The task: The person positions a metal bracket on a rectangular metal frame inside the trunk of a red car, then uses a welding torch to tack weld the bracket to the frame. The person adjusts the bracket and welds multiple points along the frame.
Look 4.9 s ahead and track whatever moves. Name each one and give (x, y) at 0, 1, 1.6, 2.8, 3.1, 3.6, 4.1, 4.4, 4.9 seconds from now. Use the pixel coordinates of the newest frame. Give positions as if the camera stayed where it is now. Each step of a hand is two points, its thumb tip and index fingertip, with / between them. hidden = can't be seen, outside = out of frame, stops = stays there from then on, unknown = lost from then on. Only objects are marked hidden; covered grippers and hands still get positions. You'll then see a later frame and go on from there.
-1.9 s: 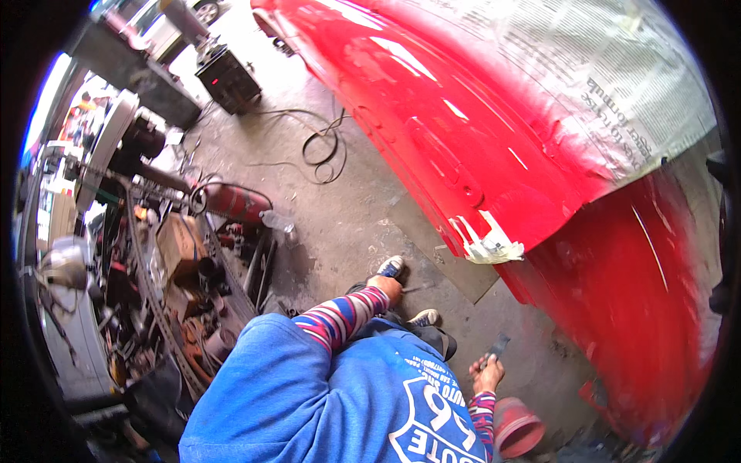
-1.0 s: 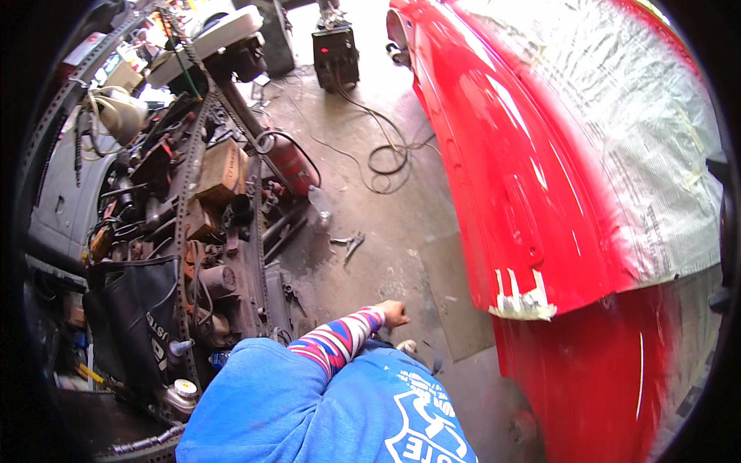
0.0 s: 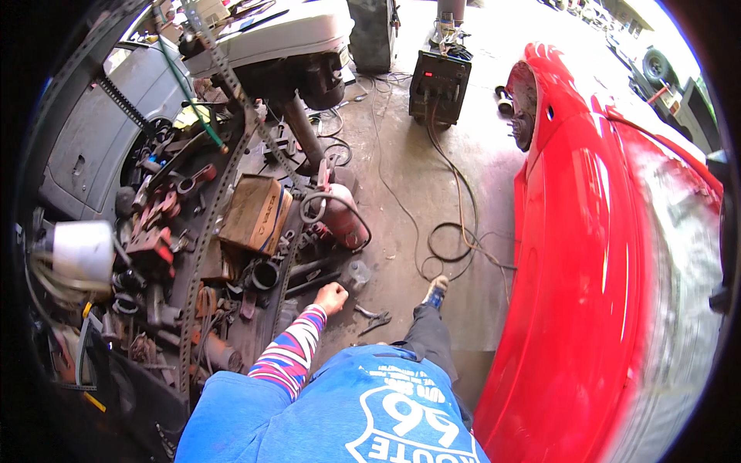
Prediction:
dark curved metal strip bracket: hidden (477, 143) (418, 51) (325, 33) (321, 31) (330, 75) stops
silver bent bracket with hole: hidden hidden hidden hidden hidden (301, 98) (303, 99) (304, 99) (303, 75)
left hand: (345, 293)/(343, 295) (378, 152)/(374, 157) (342, 97)/(339, 103) (335, 96)/(334, 102) (320, 79)/(324, 88) (310, 101)/(311, 105) (308, 109)/(304, 109) (305, 107)/(303, 109) (312, 83)/(315, 84)
right hand: (464, 392)/(454, 399) (481, 148)/(479, 150) (424, 52)/(424, 54) (329, 31)/(332, 33) (325, 30)/(326, 31) (331, 73)/(331, 76) (324, 73)/(324, 72) (328, 77)/(328, 80) (333, 56)/(335, 57)

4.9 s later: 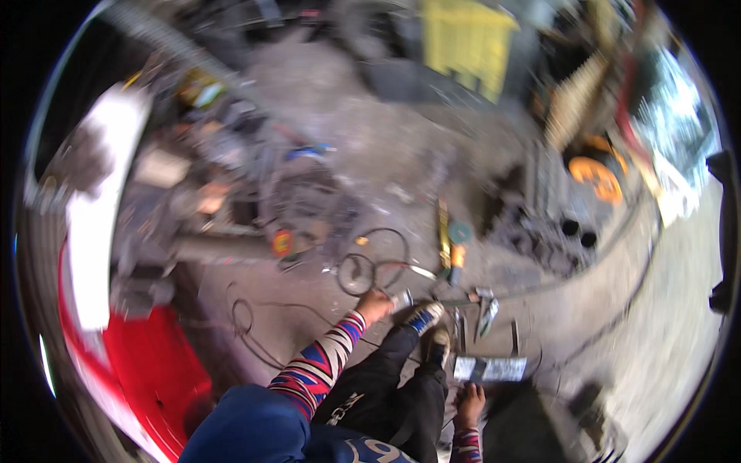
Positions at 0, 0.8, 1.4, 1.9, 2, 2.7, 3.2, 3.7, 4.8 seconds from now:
dark curved metal strip bracket: (408, 341) (279, 338) (145, 349) (141, 297) (143, 285) (153, 231) (132, 190) (131, 176) (118, 231)
silver bent bracket with hole: (401, 301) (257, 406) (133, 369) (126, 309) (129, 297) (144, 241) (124, 201) hidden (112, 227)
red car door: (150, 370) (150, 370) (150, 370) (150, 370) (150, 370) (150, 370) (150, 370) (150, 370) (120, 265)
left hand: (394, 305)/(391, 309) (269, 402)/(276, 404) (153, 369)/(155, 368) (143, 312)/(149, 314) (138, 304)/(151, 309) (148, 281)/(155, 285) (136, 238)/(140, 241) (130, 216)/(132, 219) (132, 227)/(134, 228)
right hand: (473, 382)/(467, 384) (288, 341)/(296, 347) (150, 360)/(153, 359) (142, 304)/(145, 305) (145, 295)/(148, 295) (154, 240)/(155, 240) (133, 197)/(134, 196) (131, 180)/(133, 180) (118, 226)/(119, 227)

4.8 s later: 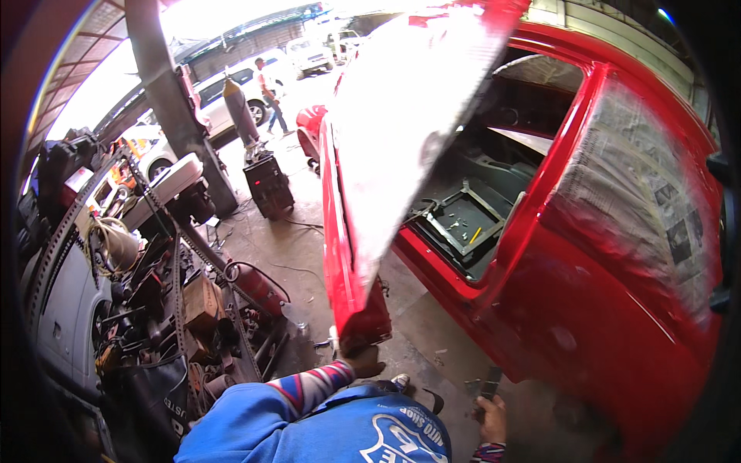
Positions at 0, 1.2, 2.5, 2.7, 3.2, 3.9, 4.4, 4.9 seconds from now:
dark curved metal strip bracket: (491, 383) (443, 291) (501, 258) (500, 249) (490, 241) (497, 254) (503, 260) (502, 265)
silver bent bracket with hole: (474, 387) (427, 288) (485, 251) (485, 243) (478, 236) (488, 249) stops
red car door: (351, 255) (334, 192) stops
left hand: (383, 369)/(372, 364) (269, 361)/(265, 365) (411, 215)/(411, 219) (408, 210)/(408, 219) (408, 208)/(409, 219) (404, 207)/(407, 219) (402, 207)/(408, 220) (395, 205)/(403, 213)
right hand: (483, 399)/(483, 398) (433, 302)/(436, 304) (492, 264)/(493, 267) (496, 255)/(496, 257) (488, 247)/(488, 250) (494, 258)/(495, 261) (496, 265)/(507, 267) (505, 268)/(513, 273)

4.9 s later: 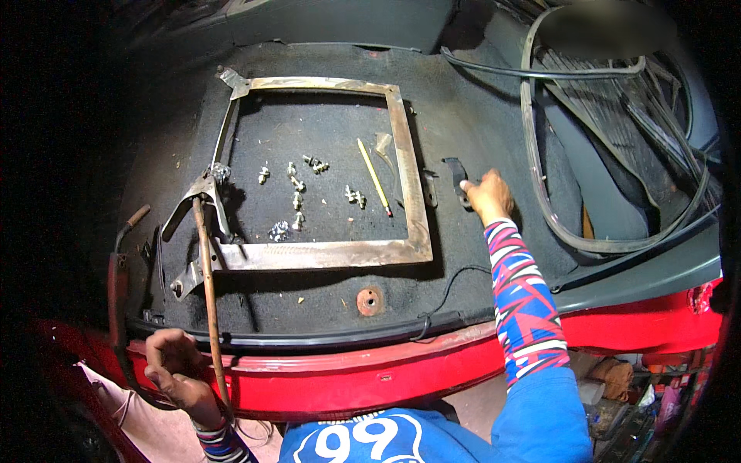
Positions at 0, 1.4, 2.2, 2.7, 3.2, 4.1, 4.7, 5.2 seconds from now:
silver bent bracket with hole: (431, 188) (431, 188) (431, 188) (431, 188) (431, 188) (433, 179) (374, 283) (361, 292)
steel bolt with washer: (309, 161) (311, 151) (416, 110) (423, 112) (440, 169) (457, 219) (464, 242) (464, 242)
steel bolt with washer: hidden hidden (292, 222) (302, 214) (287, 204) (275, 183) (290, 198) hidden
left hand: (143, 368)/(174, 334) (202, 208)/(192, 201) (301, 230)/(297, 214) (306, 229)/(302, 210) (311, 222)/(298, 205) (289, 190)/(288, 180) (301, 208)/(303, 192) (314, 305)/(323, 295)
right hand: (467, 183)/(487, 179) (321, 145)/(308, 141) (420, 109)/(417, 102) (431, 107)/(425, 105) (456, 167)/(427, 140) (426, 195)/(440, 193) (387, 290)/(383, 293) (387, 312)/(401, 301)

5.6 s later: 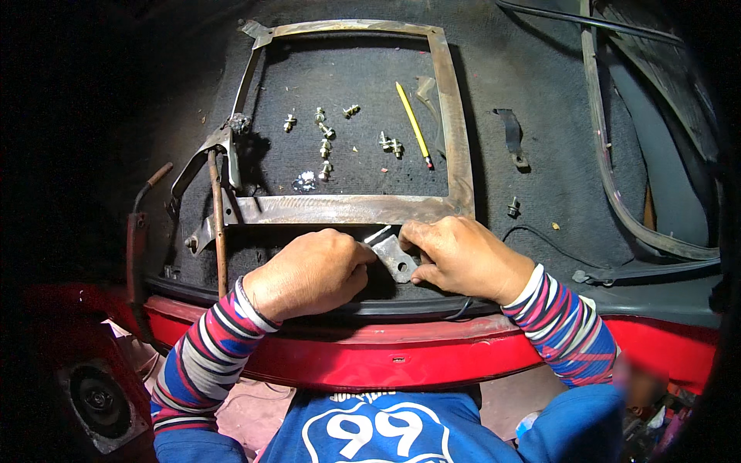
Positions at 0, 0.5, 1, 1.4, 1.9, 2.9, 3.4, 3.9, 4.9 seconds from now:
silver bent bracket with hole: (393, 255) (398, 251) (398, 253) (396, 254) (397, 254) (402, 241) (407, 233) (412, 232) (409, 238)
left hand: (357, 272)/(362, 266) (365, 257)/(373, 250) (361, 259)/(375, 247) (364, 260)/(373, 246) (370, 265)/(378, 244) (395, 273)/(398, 264) (400, 275)/(390, 260) (402, 280)/(401, 260) (399, 277)/(400, 263)
right hand: (418, 272)/(421, 248) (413, 285)/(436, 265) (415, 279)/(431, 264) (412, 277)/(431, 261) (422, 270)/(436, 251) (420, 254)/(435, 246) (430, 243)/(432, 242) (431, 244)/(432, 241) (432, 242)/(439, 233)

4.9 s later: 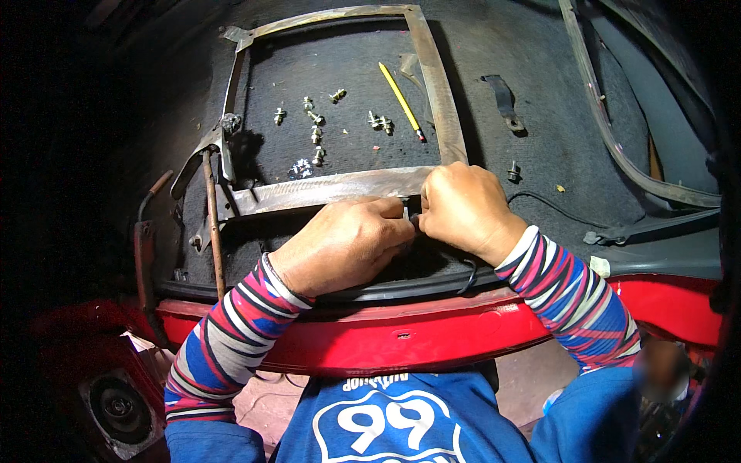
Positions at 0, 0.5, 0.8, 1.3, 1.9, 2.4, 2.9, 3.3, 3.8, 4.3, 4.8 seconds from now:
silver bent bracket with hole: (409, 214) (410, 215) hidden hidden hidden hidden hidden hidden hidden hidden (398, 226)
left hand: (399, 252)/(398, 237) (397, 246)/(397, 233) (399, 246)/(407, 233) (406, 239)/(407, 228) (412, 235)/(415, 229) (404, 231)/(407, 217) (410, 236)/(413, 225) (420, 235)/(420, 227) (407, 233)/(399, 222) (407, 241)/(403, 232) (173, 151)/(206, 109)
right hand: (431, 215)/(438, 205) (428, 216)/(438, 207) (433, 215)/(439, 209) (443, 204)/(450, 200) (446, 200)/(450, 197) (441, 204)/(445, 200) (446, 202)/(447, 201) (446, 200)/(454, 198) (444, 203)/(454, 200) (440, 207)/(449, 202) (415, 222)/(436, 209)

